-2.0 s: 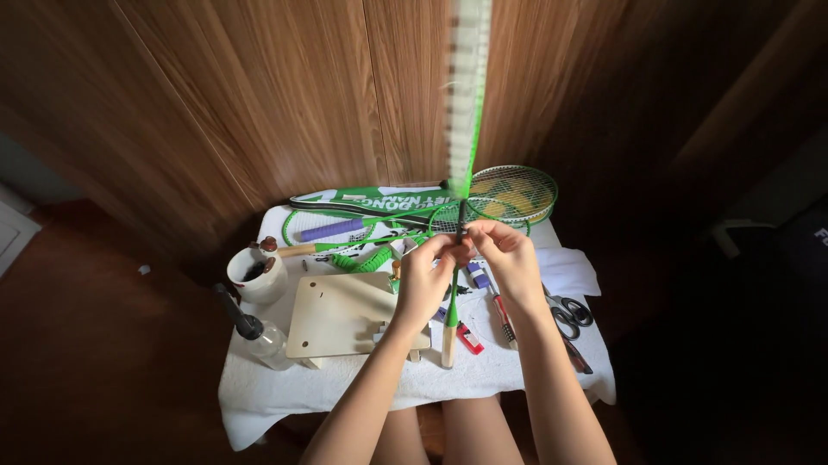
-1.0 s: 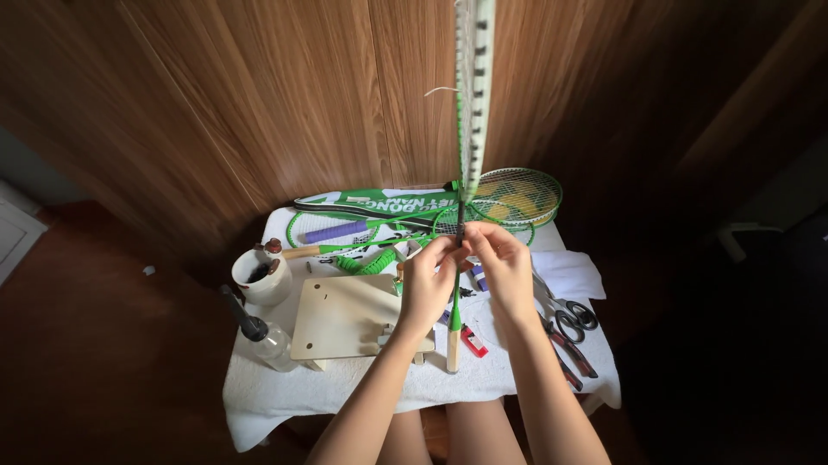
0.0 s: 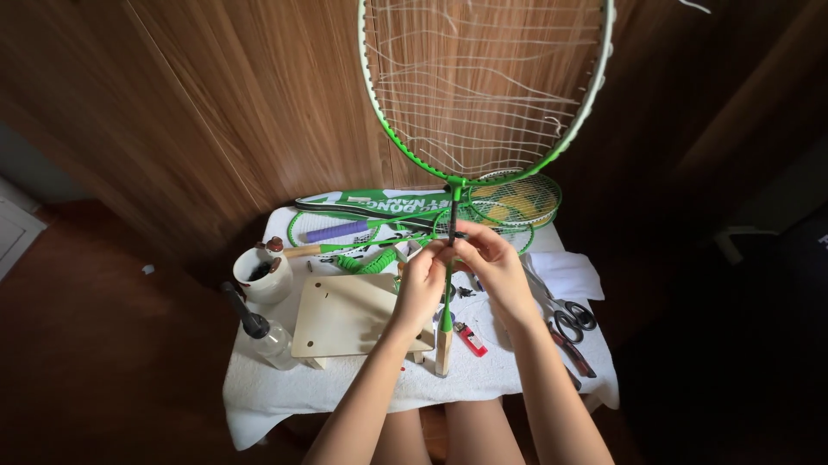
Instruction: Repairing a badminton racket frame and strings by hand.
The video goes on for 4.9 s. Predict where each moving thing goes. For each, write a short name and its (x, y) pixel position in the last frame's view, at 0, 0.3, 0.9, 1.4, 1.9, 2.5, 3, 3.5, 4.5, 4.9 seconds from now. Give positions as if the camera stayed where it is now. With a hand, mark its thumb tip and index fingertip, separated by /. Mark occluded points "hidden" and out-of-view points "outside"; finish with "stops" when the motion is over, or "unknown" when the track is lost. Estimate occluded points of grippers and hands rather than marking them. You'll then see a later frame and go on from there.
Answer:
green and white badminton racket with loose strings and black-taped shaft: (457, 189) (459, 191) (449, 201) (418, 184) (436, 182) (448, 197) (433, 194) (444, 200) (428, 193) (419, 188)
left hand: (445, 252)/(456, 245) (454, 255)/(450, 247) (445, 252)/(453, 247) (427, 248)/(444, 244) (461, 254)/(466, 258) (457, 261)/(460, 263) (458, 259)/(462, 261) (459, 264)/(462, 264) (451, 260)/(458, 256) (445, 258)/(455, 255)
right hand: (460, 243)/(453, 225) (459, 241)/(455, 232) (475, 231)/(461, 230) (493, 236)/(492, 233) (465, 267)/(481, 223) (460, 277)/(473, 235) (462, 275)/(473, 247) (462, 276)/(470, 248) (482, 256)/(484, 254) (468, 283)/(475, 284)

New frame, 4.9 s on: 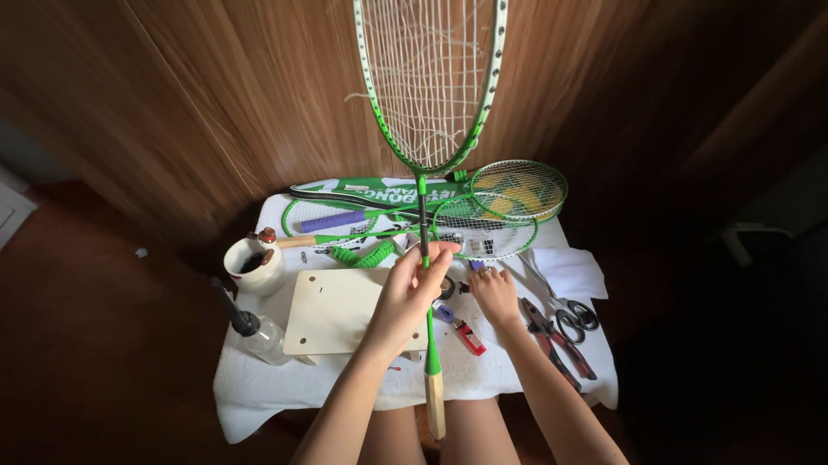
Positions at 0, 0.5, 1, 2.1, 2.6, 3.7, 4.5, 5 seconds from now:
green and white badminton racket with loose strings and black-taped shaft: (422, 181) (435, 162) (444, 176) (411, 214) (399, 227) (447, 194) (451, 202) (450, 192)
left hand: (449, 257)/(459, 254) (453, 227)/(461, 210) (453, 237)/(463, 225) (429, 281)/(449, 268) (428, 285)/(449, 289) (455, 295)/(464, 299) (451, 295)/(459, 299) (431, 287)/(449, 301)
right hand: (471, 279)/(478, 280) (476, 301)/(469, 285) (477, 282)/(475, 269) (480, 413)/(470, 384) (477, 413)/(480, 381) (461, 258)/(453, 255) (457, 258)/(451, 260) (471, 246)/(457, 256)

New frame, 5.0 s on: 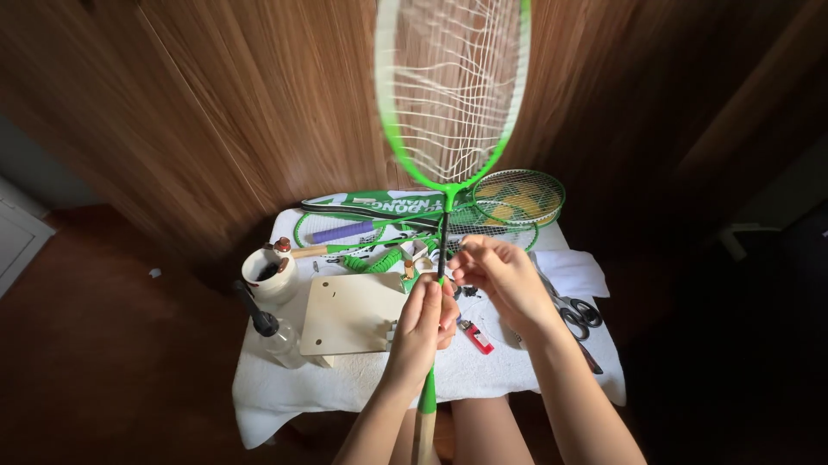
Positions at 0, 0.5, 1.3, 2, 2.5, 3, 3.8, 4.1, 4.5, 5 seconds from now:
green and white badminton racket with loose strings and black-taped shaft: (449, 195) (443, 197) (452, 201) (445, 209) (412, 185) (415, 211) (409, 211) (439, 200) (418, 211) (422, 207)
left hand: (434, 284)/(450, 297) (438, 287)/(454, 296) (448, 294)/(442, 300) (447, 293)/(433, 298) (428, 282)/(431, 283) (439, 297)/(449, 281) (442, 293)/(447, 280) (453, 297)/(450, 275) (448, 293)/(439, 286) (442, 297)/(436, 289)
right hand: (470, 245)/(458, 255) (456, 258)/(452, 255) (459, 259)/(442, 256) (472, 265)/(450, 259) (461, 379)/(440, 375) (473, 391)/(454, 389) (483, 386)/(472, 369) (481, 390)/(459, 384) (485, 384)/(475, 367) (478, 392)/(457, 386)

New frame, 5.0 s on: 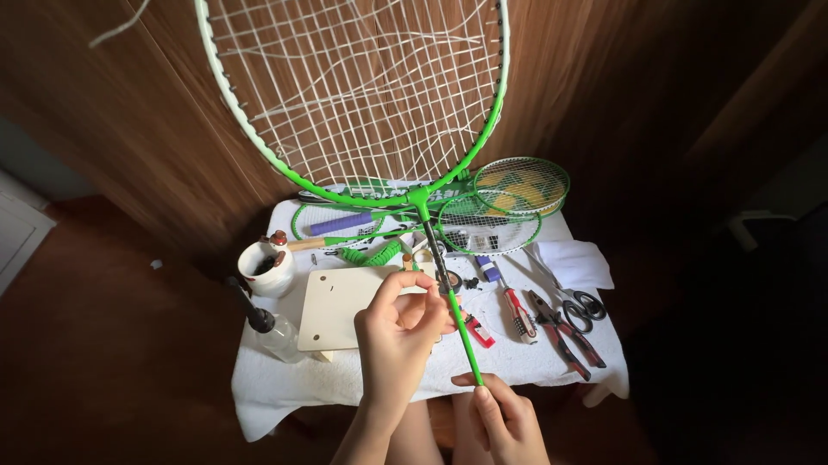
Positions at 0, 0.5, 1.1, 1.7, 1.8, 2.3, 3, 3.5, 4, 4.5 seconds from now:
green and white badminton racket with loose strings and black-taped shaft: (420, 200) (431, 198) (408, 214) (415, 214) (411, 214) (436, 210) (420, 212) (450, 196) (447, 192) (451, 178)
left hand: (440, 296)/(433, 287) (451, 300)/(450, 284) (453, 300)/(444, 292) (451, 298)/(444, 284) (450, 299)/(443, 289) (457, 302)/(455, 282) (448, 300)/(458, 280) (460, 305)/(465, 291) (452, 296)/(456, 282) (440, 247)/(445, 233)
right hand: (479, 389)/(458, 383) (482, 388)/(464, 378) (482, 380)/(483, 357) (483, 380)/(485, 355) (485, 379)/(489, 355) (491, 383)/(496, 356) (477, 388)/(490, 360) (520, 314)/(512, 289) (469, 280)/(463, 271) (454, 234)/(456, 231)

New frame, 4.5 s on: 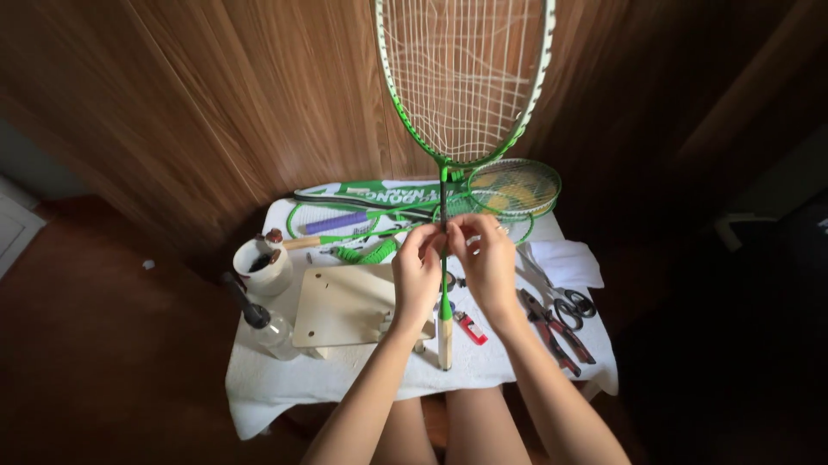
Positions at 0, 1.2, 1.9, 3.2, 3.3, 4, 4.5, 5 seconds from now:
left hand: (434, 242)/(440, 229) (434, 243)/(439, 232) (438, 247)/(436, 230) (439, 250)/(447, 247) (440, 251)/(448, 248) (443, 253)/(449, 243) (444, 264)/(453, 261) (441, 264)/(455, 261)
right hand: (448, 227)/(450, 224) (450, 237)/(459, 208) (447, 243)/(456, 238) (451, 234)/(453, 190) (453, 233)/(453, 190) (452, 240)/(448, 185) (455, 229)/(450, 188) (457, 235)/(452, 193)

